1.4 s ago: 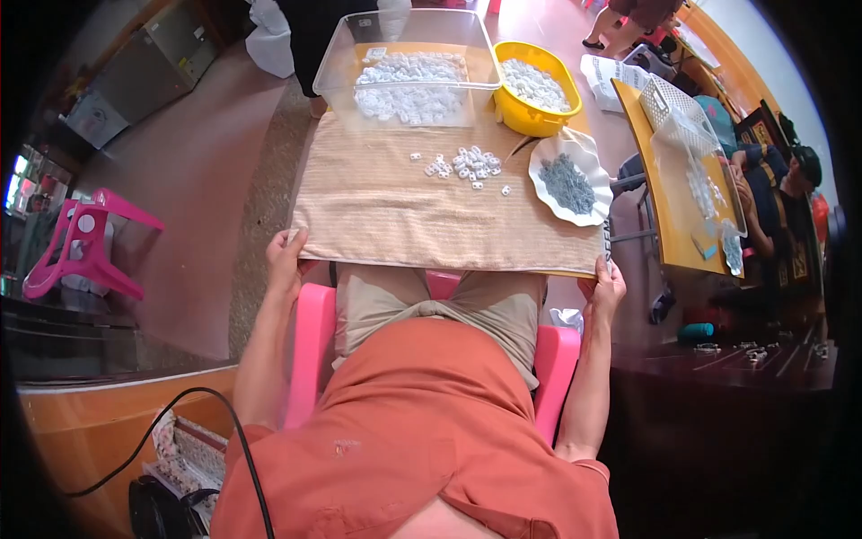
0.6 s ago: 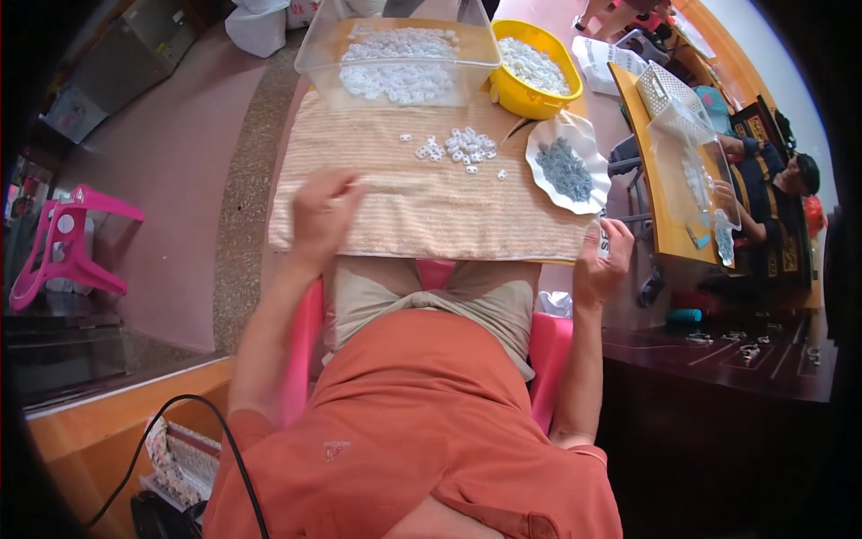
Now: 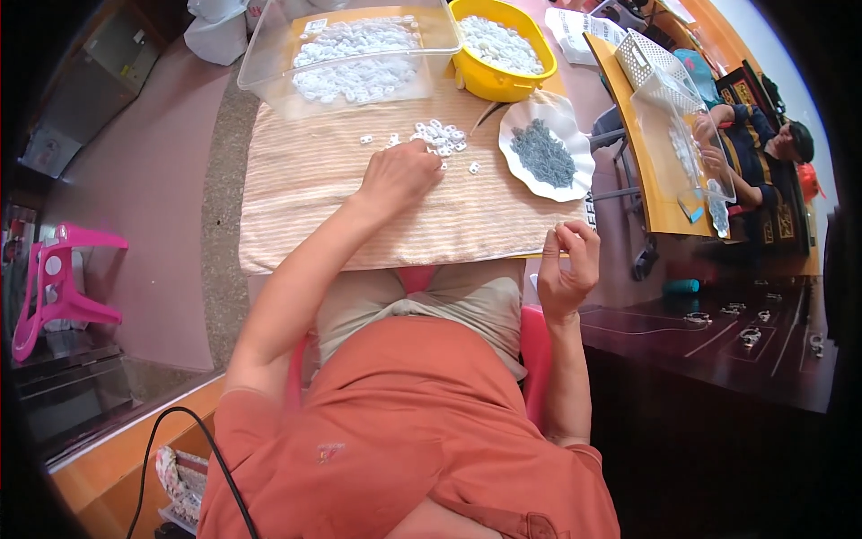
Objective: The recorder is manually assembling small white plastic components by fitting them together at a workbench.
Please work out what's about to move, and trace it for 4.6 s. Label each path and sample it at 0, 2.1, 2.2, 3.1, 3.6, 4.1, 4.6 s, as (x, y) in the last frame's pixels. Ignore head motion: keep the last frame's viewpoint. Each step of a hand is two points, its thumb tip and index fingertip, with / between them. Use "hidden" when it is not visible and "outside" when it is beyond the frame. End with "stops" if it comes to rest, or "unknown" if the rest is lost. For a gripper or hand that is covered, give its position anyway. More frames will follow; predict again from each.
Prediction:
tiny metal spring: hidden hidden hidden hidden hidden (527, 159) (456, 187)
left hand: (436, 172)/(426, 172) (442, 185)/(434, 176) (442, 185)/(436, 176) (443, 190)/(443, 183) stops
right hand: (557, 232)/(562, 227) (543, 178)/(544, 174) (543, 177)/(544, 173) (535, 159)/(536, 152) (538, 163)/(541, 158) (528, 164)/(529, 157) (460, 191)/(457, 185)

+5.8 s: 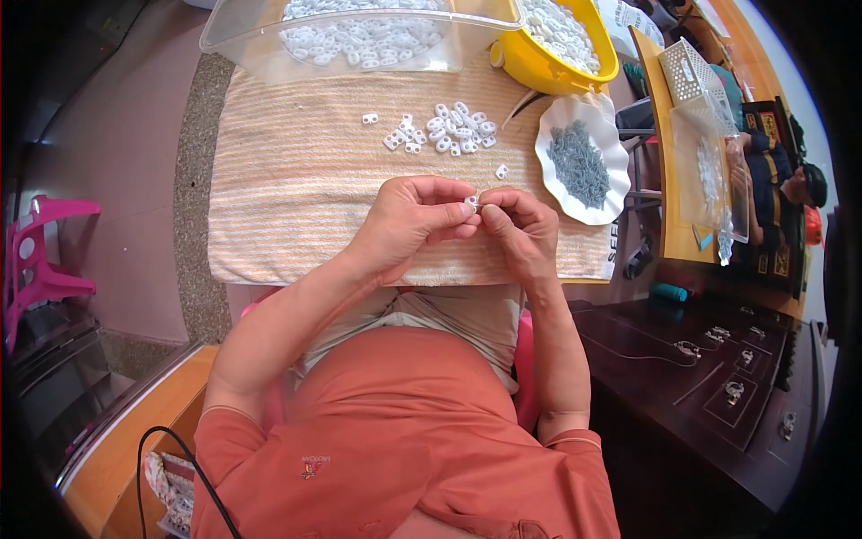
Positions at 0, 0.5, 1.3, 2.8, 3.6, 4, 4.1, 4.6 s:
small white plastic insert: (471, 202) (470, 205) (471, 207) (426, 177) (427, 180) (430, 185) stops
tiny metal spring: (480, 195) (477, 197) (476, 200) (435, 174) (435, 179) (438, 182) (438, 183) (443, 189)
white two-hole plastic shell: hidden hidden hidden (455, 146) (456, 174) (465, 179) (467, 178) (458, 179)
left hand: (467, 204)/(471, 195) (466, 208)/(470, 196) (467, 209)/(470, 200) (421, 182)/(423, 171) (422, 184)/(424, 173) (427, 187)/(428, 178) stops
right hand: (487, 208)/(482, 203) (483, 207)/(478, 203) (484, 212)/(477, 205) (446, 152)/(454, 140) (457, 185)/(454, 157) (463, 190)/(461, 162) stops

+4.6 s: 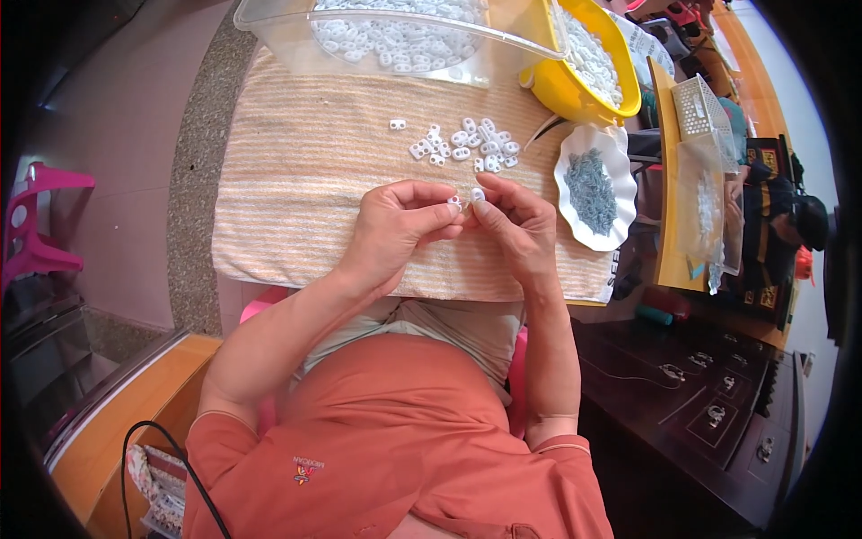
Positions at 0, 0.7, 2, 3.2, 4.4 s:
white two-hole plastic shell: (478, 195) (477, 202) (470, 208) (477, 214) (477, 232)
left hand: (450, 206)/(452, 196) (450, 209)/(453, 198) (454, 213)/(457, 202) (459, 215)/(464, 206) (467, 228)/(461, 229)
right hand: (480, 206)/(478, 180) (478, 213)/(474, 191) (472, 222)/(469, 197) (478, 227)/(474, 201) (476, 247)/(473, 219)

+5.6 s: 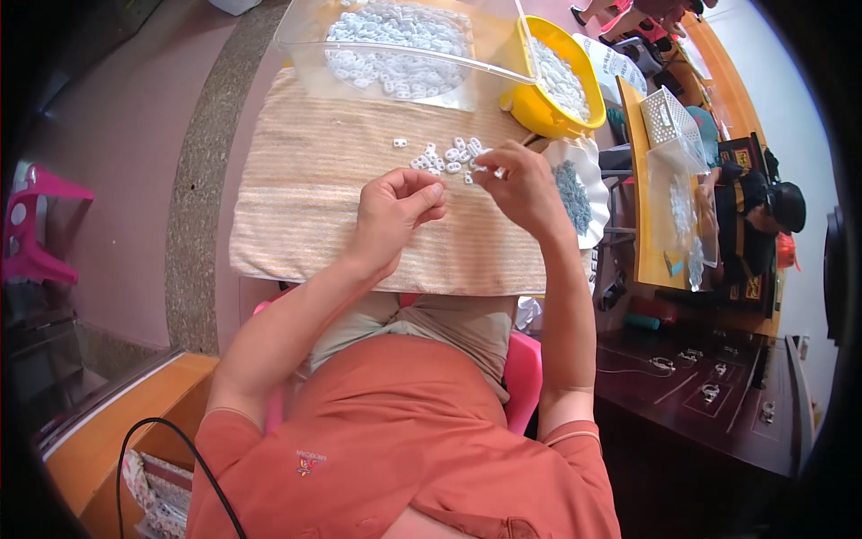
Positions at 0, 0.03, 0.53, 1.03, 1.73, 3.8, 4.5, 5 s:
small white plastic insert: (467, 178) (467, 178) (464, 172) (460, 207) (464, 211) hidden hidden (469, 227)
tiny metal spring: hidden hidden hidden hidden hidden hidden (547, 226) (508, 226)
left hand: (439, 187)/(441, 185) (439, 187)/(441, 185) (443, 190)/(444, 187) (453, 200)/(457, 204) (460, 215)/(461, 211) unknown
right hand: (482, 175)/(483, 162) (480, 177)/(480, 165) (473, 184)/(473, 178) (463, 212)/(463, 207) (561, 210)/(566, 201) (552, 220)/(555, 214) (550, 232)/(555, 224) (513, 232)/(513, 225)

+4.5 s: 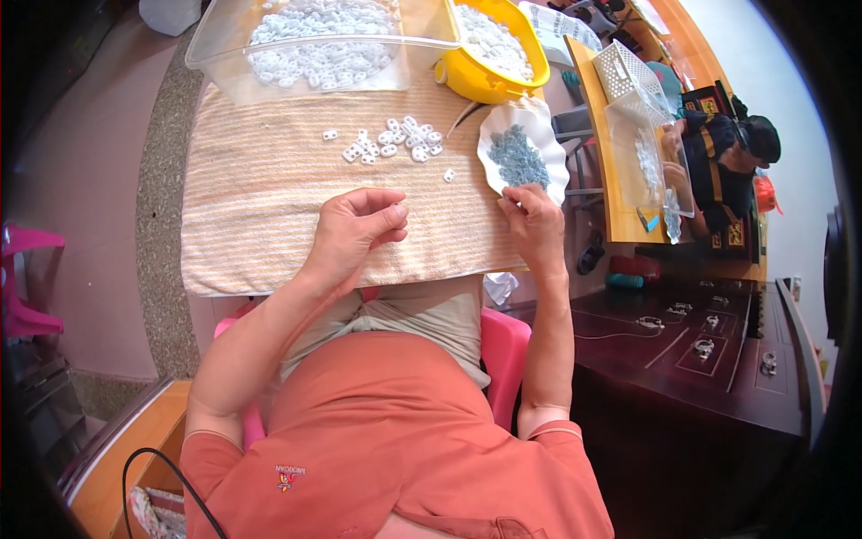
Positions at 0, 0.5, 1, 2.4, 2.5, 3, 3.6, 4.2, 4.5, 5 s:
small white plastic insert: hidden (411, 209) (413, 216) (411, 219) (411, 219) (416, 223) (411, 214) (403, 203) (399, 197) (395, 196)
tiny metal spring: (501, 195) (456, 201) (419, 212) (418, 217) (418, 216) (421, 219) (418, 208) (410, 197) (406, 192) (403, 190)
right hand: (505, 201)/(509, 192) (462, 208)/(461, 200) (428, 212)/(424, 202) (424, 218)/(419, 214) (424, 218)/(419, 214) (428, 221)/(423, 216) (431, 187)/(429, 179) (399, 156)/(401, 147) (400, 165)/(408, 158) (419, 176)/(415, 169)

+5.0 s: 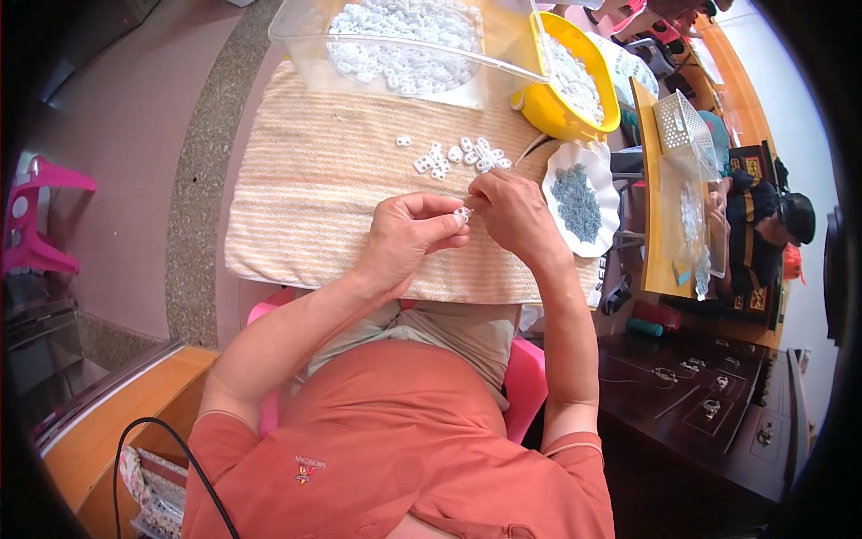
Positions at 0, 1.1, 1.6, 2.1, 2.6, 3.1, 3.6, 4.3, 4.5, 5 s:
white two-hole plastic shell: hidden (479, 213) (480, 217) (480, 220) (477, 223) (475, 225) (481, 225) stops
right hand: (482, 198)/(480, 191) (477, 223)/(476, 201) (480, 229)/(476, 204) (482, 232)/(476, 207) (479, 236)/(473, 209) (476, 237)/(469, 211) (482, 239)/(474, 212) (478, 249)/(475, 221) stops

